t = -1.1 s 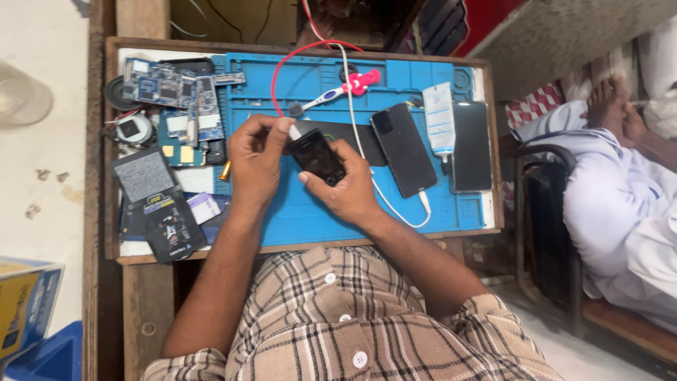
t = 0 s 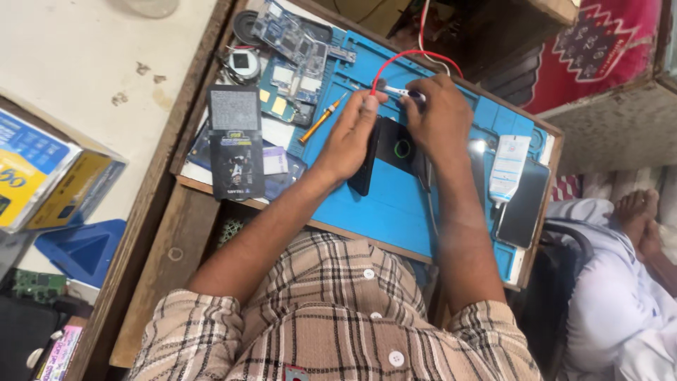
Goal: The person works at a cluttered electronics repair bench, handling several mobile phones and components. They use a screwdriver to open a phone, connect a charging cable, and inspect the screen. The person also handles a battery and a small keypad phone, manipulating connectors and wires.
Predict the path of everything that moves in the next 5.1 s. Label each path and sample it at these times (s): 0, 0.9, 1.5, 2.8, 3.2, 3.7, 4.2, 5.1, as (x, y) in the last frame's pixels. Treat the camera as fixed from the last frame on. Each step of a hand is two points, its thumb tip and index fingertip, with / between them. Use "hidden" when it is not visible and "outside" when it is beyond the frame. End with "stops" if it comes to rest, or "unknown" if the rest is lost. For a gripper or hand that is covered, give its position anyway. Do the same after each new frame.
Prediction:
small black keypad phone: (366, 157) (378, 153) (390, 138) (400, 138) (403, 143) (417, 156) (428, 159) (387, 119)
red charging cable: (404, 53) (419, 62) (420, 40) (405, 57) (424, 60) (482, 76) (496, 76) (425, 41)
pink and white toothbrush: (413, 96) (398, 94) stops
left hand: (378, 106)/(386, 102) (392, 137)/(380, 91) (399, 148)/(382, 87) (406, 161)/(391, 90) (409, 168)/(405, 95) (423, 183)/(442, 114) (431, 187)/(449, 116) (387, 146)/(382, 79)
right hand: (406, 102)/(412, 93) (368, 192)/(389, 137) (397, 184)/(401, 137) (406, 180)/(416, 132) (413, 174)/(416, 134) (431, 165)/(439, 133) (450, 160)/(458, 132) (495, 147)/(518, 140)

